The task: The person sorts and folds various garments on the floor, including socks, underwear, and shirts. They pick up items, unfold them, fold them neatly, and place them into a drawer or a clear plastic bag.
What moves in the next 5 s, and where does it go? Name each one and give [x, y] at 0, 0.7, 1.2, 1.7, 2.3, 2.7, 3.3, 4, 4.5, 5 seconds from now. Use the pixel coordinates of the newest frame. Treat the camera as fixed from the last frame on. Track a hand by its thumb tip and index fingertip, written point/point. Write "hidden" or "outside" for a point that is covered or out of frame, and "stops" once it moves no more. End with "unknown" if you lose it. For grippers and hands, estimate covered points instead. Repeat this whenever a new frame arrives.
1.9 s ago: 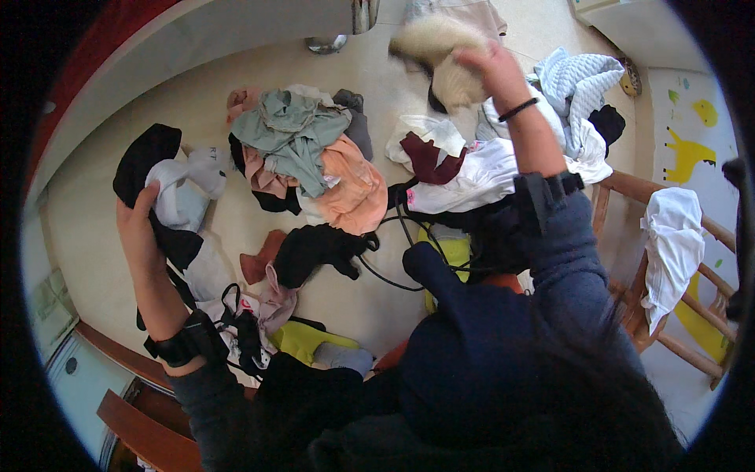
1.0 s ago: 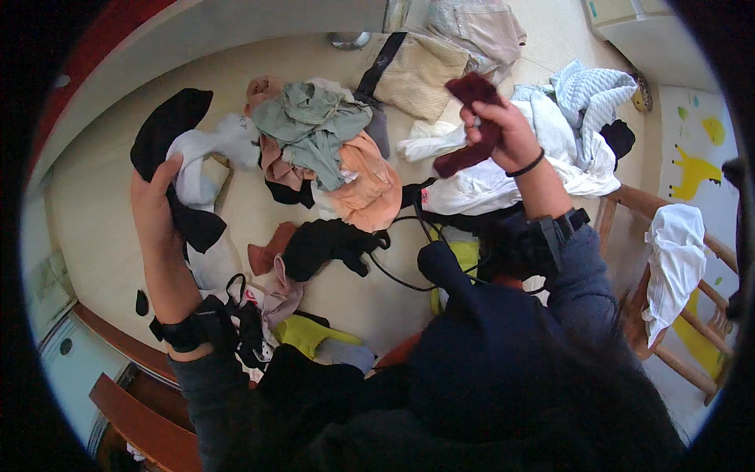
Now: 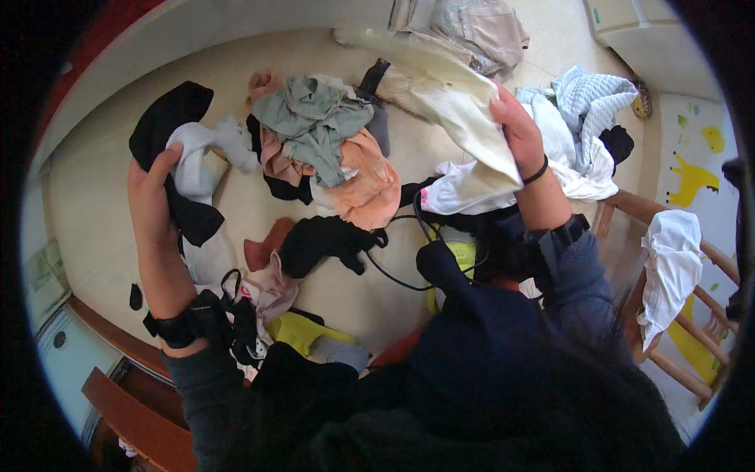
long black sock: [163, 127] [160, 124] [184, 135] [218, 98] [216, 125] [310, 107] [141, 102] [117, 229] [144, 218] [144, 216]
light grey sock: [201, 149] [210, 151] [236, 143] [277, 121] [321, 129] stops
maroon sock: [478, 103] [478, 103] [478, 103] [478, 103] [478, 103] [478, 103] [490, 107] [509, 115] [323, 144] [253, 121]
cream sock: [462, 106] [451, 149] [461, 147] [452, 169] [424, 202] [374, 130] [151, 49] [90, 229] [164, 227] [168, 230]
rust red sock: [265, 247] [265, 247] [265, 247] [265, 247] [265, 247] [265, 247] [265, 247] [265, 247] [265, 247] [296, 238]
left hand: [173, 146]/[172, 125] [170, 158]/[169, 125] [208, 177]/[196, 124] [250, 154]/[243, 116] [226, 139]/[230, 122] [333, 174]/[351, 156] [102, 163]/[115, 140] [119, 246]/[109, 232] [154, 245]/[142, 243] [296, 250]/[290, 241]
right hand: [490, 100]/[462, 84] [503, 163]/[454, 118] [488, 143]/[460, 130] [469, 164]/[443, 154] [425, 191]/[402, 175] [383, 163]/[370, 115] [492, 122]/[499, 99] [516, 92]/[507, 97] [355, 117]/[343, 68] [373, 225]/[357, 216]

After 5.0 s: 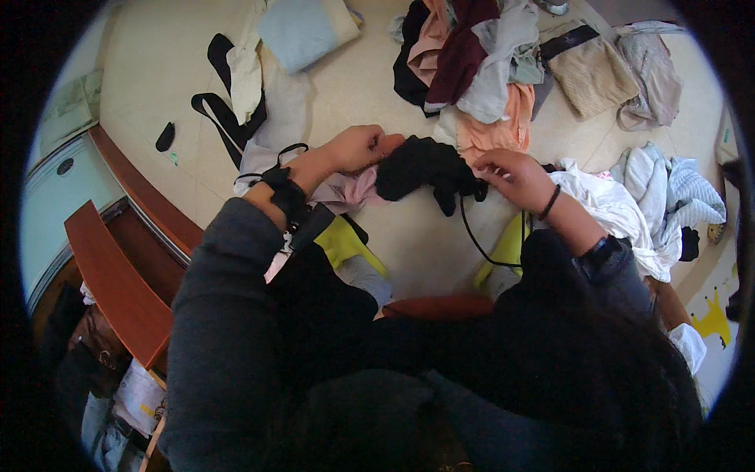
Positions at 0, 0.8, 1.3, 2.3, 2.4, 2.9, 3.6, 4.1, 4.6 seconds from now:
small black garment: [427, 169] [526, 107] [519, 159] [489, 69] [488, 69] [482, 37] stops
rust red sock: [389, 144] [332, 115] stops
white garment with pink label: [604, 210] [604, 210] [604, 210] [612, 192] [682, 199] hidden [475, 88] [520, 95] [520, 95]
black lace underwear: [535, 189] [535, 189] [535, 189] [535, 189] [535, 189] [549, 185] [571, 178] [580, 130] [522, 83]
left hand: [379, 155]/[376, 143] [457, 94]/[451, 49] [481, 117]/[485, 89] [485, 88]/[506, 39] [480, 85]/[502, 37] [626, 199]/[647, 134] [394, 7]/outside [581, 132]/[574, 96] [533, 21]/[550, 46]
right hand: [485, 175]/[474, 157] [509, 123]/[498, 102] [506, 160]/[493, 133] [613, 189]/[620, 176] [689, 200]/[689, 189] unknown

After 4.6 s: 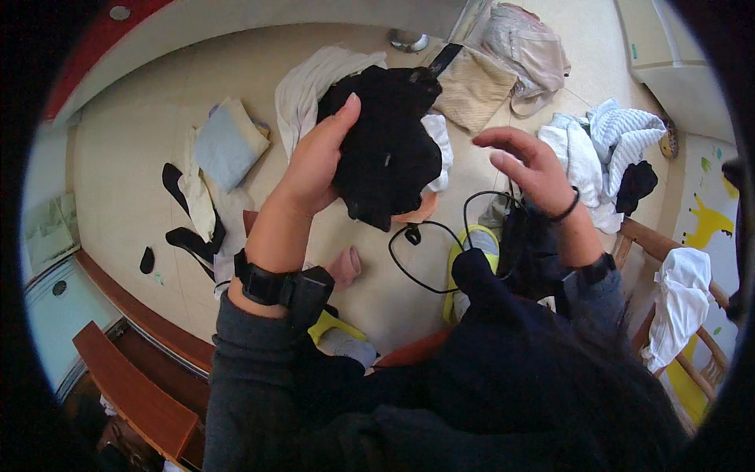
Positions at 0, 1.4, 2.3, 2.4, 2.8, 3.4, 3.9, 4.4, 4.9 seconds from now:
black lace underwear: [385, 142] [337, 132] [405, 16] [378, 7] [193, 85] [173, 148] [217, 139] [318, 126] [326, 103]
left hand: [353, 96]/[388, 101] [273, 138]/[310, 77] [259, 1]/outside [281, 55]/outside unknown
right hand: [488, 174]/[477, 137] [416, 211]/[395, 138] unknown

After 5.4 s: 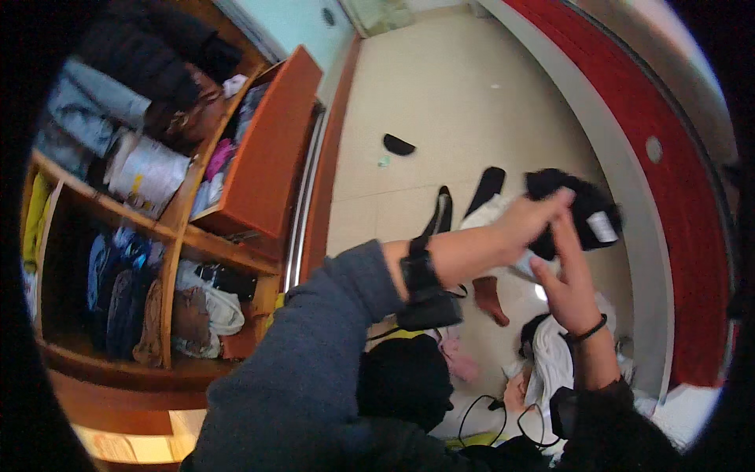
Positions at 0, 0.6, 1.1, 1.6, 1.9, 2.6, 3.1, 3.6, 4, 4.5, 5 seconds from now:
black lace underwear: [572, 212] [243, 165] [250, 144] [254, 137] hidden hidden hidden hidden hidden hidden hidden
large black garment: hidden hidden hidden hidden hidden outside outside [535, 437] [564, 387] [571, 394] [559, 368]
olive green garment: [528, 445] [528, 445] [528, 445] [528, 445] [528, 445] [528, 445] [586, 471] [572, 440] [578, 441] [581, 469] [543, 353]
left hand: [561, 196]/[565, 201] [236, 163]/[244, 165] [232, 138]/[231, 134] [258, 154]/[257, 152] [265, 139]/[271, 140] [612, 282]/[616, 267] [563, 428]/[572, 419] [557, 413]/[559, 411] [554, 388]/[566, 374] [569, 383]/[581, 363] [508, 411]/[514, 414]
right hand: [541, 260]/[554, 213] [504, 252]/[497, 240] [516, 257]/[511, 251] [530, 278]/[525, 271] [599, 340]/[600, 332] outside outside [550, 461]/[560, 450] [576, 458]/[586, 450] outside/[611, 468] [565, 451]/[565, 447]

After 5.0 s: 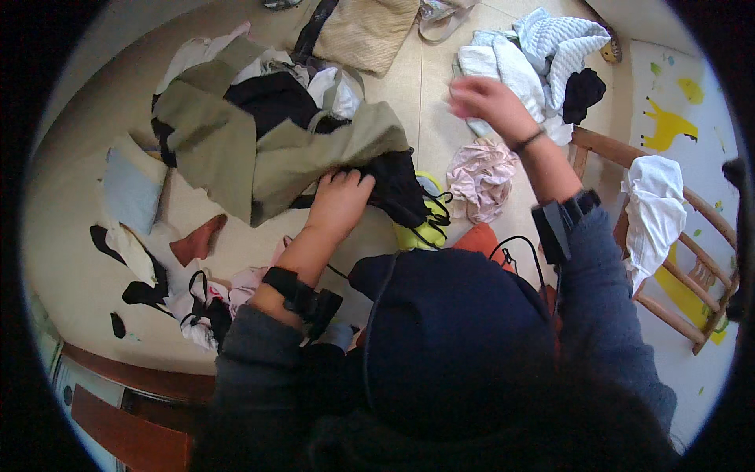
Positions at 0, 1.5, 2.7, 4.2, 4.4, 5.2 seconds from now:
large black garment: [295, 112] [400, 69] stops
pale pink underwear: [481, 179] [411, 70] [308, 131] [280, 111] stops
white towel cloth: [507, 73] [507, 73] [507, 73] [507, 73] [505, 74] [575, 139]
left hand: [356, 193]/[365, 180] [307, 86]/[306, 20] [227, 208]/[241, 184] [161, 121]/[127, 86] [258, 129]/[230, 71] [254, 131]/[223, 75]
right hand: [454, 98]/[446, 92] [670, 40]/[632, 31] [421, 155]/[404, 132] [423, 83]/[427, 75] [493, 85]/[517, 68] [622, 156]/[607, 131]

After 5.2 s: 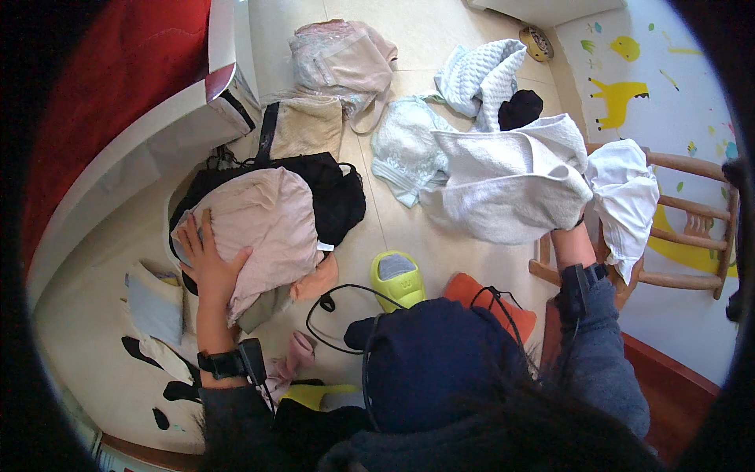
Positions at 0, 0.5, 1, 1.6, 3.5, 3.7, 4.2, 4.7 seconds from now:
white towel cloth: [510, 179] [502, 196] [467, 234] stops
pale blue lace bra: [408, 144] [408, 144] [402, 151] [217, 231] [199, 244] stops
black ankle sock: [520, 110] [520, 110] [520, 110] [520, 110] [335, 232] [266, 245] [276, 211] [225, 243]
dark navy sock: hidden hidden hidden hidden [498, 137] [497, 122] [524, 122] [336, 226]
right hand: [565, 169]/[544, 152] [555, 199]/[545, 187] [405, 141]/[431, 127] [266, 216]/[261, 183] [417, 209]/[401, 205] [489, 142]/[499, 135] [550, 101]/[534, 96] [382, 159]/[338, 165]

